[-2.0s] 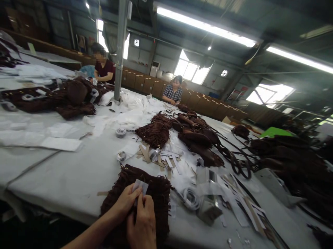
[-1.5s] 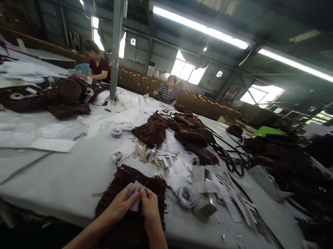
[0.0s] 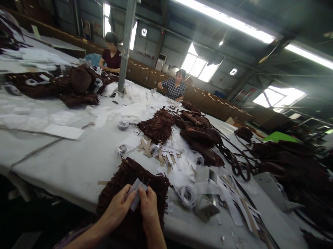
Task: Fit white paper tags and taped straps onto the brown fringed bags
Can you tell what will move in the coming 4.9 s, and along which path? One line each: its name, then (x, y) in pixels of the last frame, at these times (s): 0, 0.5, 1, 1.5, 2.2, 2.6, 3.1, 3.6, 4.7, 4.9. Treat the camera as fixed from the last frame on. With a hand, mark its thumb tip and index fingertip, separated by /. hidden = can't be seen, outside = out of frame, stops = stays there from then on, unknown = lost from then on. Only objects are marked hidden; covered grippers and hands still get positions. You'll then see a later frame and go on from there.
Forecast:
white paper tag: (136, 193) (135, 194) (139, 198) (138, 199) (137, 200) (137, 200) (136, 201) (139, 198) (137, 194) (140, 201)
piece of clear tape: hidden hidden hidden hidden hidden (214, 202) (211, 220) (168, 213) (143, 197) (143, 195)
left hand: (137, 191)/(136, 195) (137, 193)/(138, 190) (136, 206)/(145, 195) (142, 192)/(139, 202) (140, 199)/(137, 206) (140, 200)/(137, 205) (140, 201)/(137, 206) (141, 197)/(139, 204) (136, 192)/(138, 199) (141, 196)/(141, 204)
right hand: (140, 186)/(138, 188) (139, 186)/(137, 191) (149, 185)/(145, 199) (144, 187)/(141, 198) (221, 203)/(216, 207) (215, 201)/(213, 205) (213, 217)/(208, 221) (168, 213)/(166, 219) (143, 196)/(141, 199) (150, 190)/(141, 202)

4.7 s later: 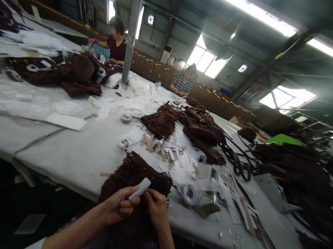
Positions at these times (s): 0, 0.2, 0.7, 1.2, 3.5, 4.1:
white paper tag: (140, 189) (142, 195) (143, 197) (143, 197) (142, 195) (144, 194)
piece of clear tape: hidden hidden hidden (218, 202) (205, 221) (145, 204)
left hand: (139, 186)/(140, 194) (144, 191)/(144, 199) (142, 201)/(139, 210) (142, 200)/(140, 207) (143, 204)/(140, 208) (144, 197)/(142, 199)
right hand: (146, 191)/(143, 193) (153, 186)/(144, 197) (145, 188)/(144, 196) (223, 203)/(216, 206) (204, 219)/(199, 224) (147, 203)/(144, 207)

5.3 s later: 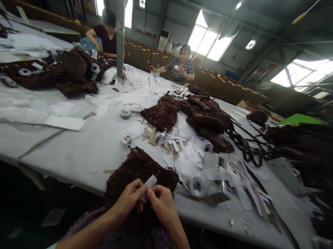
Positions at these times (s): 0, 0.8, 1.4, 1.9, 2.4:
brown fringed bag: (139, 181) (139, 181) (139, 181) (139, 181) (145, 191)
left hand: (149, 184)/(143, 192) (144, 181)/(142, 189) (146, 188)/(144, 192) (144, 178)/(151, 186) (155, 171)/(157, 160)
right hand: (149, 188)/(149, 198) (159, 196)/(160, 195) (146, 196)/(155, 181) (169, 191)/(173, 180) (193, 193)/(194, 185)

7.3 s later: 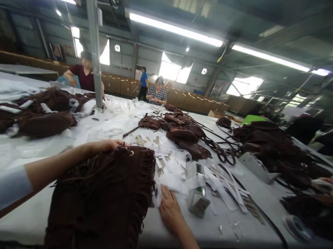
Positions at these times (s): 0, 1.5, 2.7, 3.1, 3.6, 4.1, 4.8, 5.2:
brown fringed bag: (104, 197) (125, 203) (126, 195) (128, 201) (126, 199) stops
right hand: (160, 201)/(156, 191) (158, 176)/(160, 171) (157, 189)/(152, 178) (147, 198)/(141, 194) (144, 179)/(142, 169) (138, 178)/(134, 185) (130, 181)/(128, 187) (131, 181)/(129, 186)

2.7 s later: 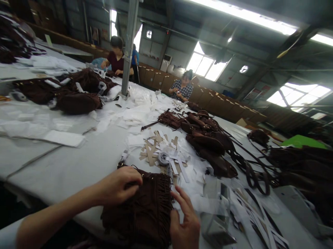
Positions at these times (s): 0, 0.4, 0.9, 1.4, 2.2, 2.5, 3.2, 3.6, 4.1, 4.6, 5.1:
brown fringed bag: (139, 206) (138, 207) (137, 207) (135, 204) (134, 199) (136, 202) (127, 219) stops
white paper tag: hidden hidden hidden (132, 141) (132, 141) (130, 139) (142, 201) (140, 203) (140, 196) stops
left hand: (132, 185)/(137, 186) (126, 188)/(130, 189) (144, 176)/(144, 178) (150, 178)/(145, 184) (136, 142)/(130, 139) (131, 137)/(129, 136) (143, 189)/(144, 187) (140, 199)/(141, 192) (146, 186)/(144, 190) (146, 190)/(144, 193) (147, 192)/(145, 191)
right hand: (174, 208)/(170, 193) (158, 209)/(152, 202) (159, 187)/(157, 173) (152, 184)/(147, 190) (143, 183)/(139, 188) (144, 183)/(141, 187) (148, 184)/(146, 183) (151, 178)/(149, 179) (151, 193)/(143, 197) (147, 198)/(144, 198) (150, 193)/(146, 196)

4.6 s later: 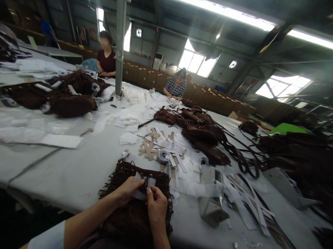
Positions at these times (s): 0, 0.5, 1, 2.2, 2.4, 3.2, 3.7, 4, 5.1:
white paper tag: (143, 186) (143, 186) (143, 185) (140, 187) (141, 188) (132, 187) (135, 185) (136, 185) (134, 191)
left hand: (148, 180)/(146, 184) (149, 182)/(147, 182) (148, 179)/(147, 179) (146, 177)/(143, 183) (145, 178)/(140, 185) (137, 186)/(137, 184) (131, 196)/(139, 183) (134, 195)/(139, 183) (139, 186)/(135, 197)
right hand: (149, 187)/(146, 188) (152, 183)/(148, 187) (151, 183)/(148, 184) (150, 185)/(145, 184) (146, 179)/(146, 191) (137, 181)/(139, 191) (137, 181)/(139, 192) (139, 180)/(139, 193) (142, 182)/(137, 194)

